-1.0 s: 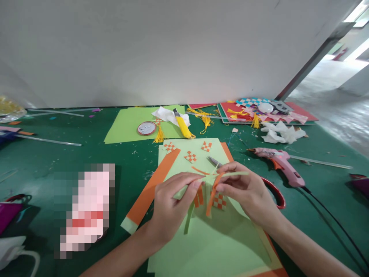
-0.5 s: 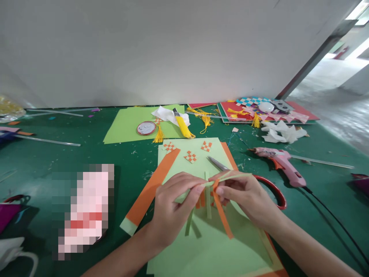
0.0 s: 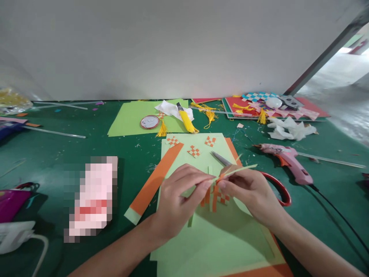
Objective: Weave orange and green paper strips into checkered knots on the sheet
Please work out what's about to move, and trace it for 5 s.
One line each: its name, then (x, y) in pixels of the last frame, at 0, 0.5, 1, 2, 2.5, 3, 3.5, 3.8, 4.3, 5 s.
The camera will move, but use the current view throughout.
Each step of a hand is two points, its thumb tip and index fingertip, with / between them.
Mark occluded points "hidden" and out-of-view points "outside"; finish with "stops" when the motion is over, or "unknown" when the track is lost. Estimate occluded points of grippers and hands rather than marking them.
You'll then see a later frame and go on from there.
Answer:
left hand: (208, 182)/(216, 184) (208, 181)/(217, 183) (213, 183)/(219, 184) (214, 182)/(217, 188) (215, 182)/(210, 195) (215, 180)/(209, 200) (213, 178)/(208, 200) (215, 181)/(212, 201) (215, 184)/(215, 191) (219, 187)/(212, 196)
right hand: (214, 187)/(218, 190) (211, 184)/(213, 190) (211, 186)/(213, 192) (215, 186)/(216, 182) (221, 175)/(227, 181) (223, 176)/(229, 182) (222, 176)/(227, 181) (219, 181)/(222, 186) (221, 183)/(226, 189) (220, 184)/(222, 189)

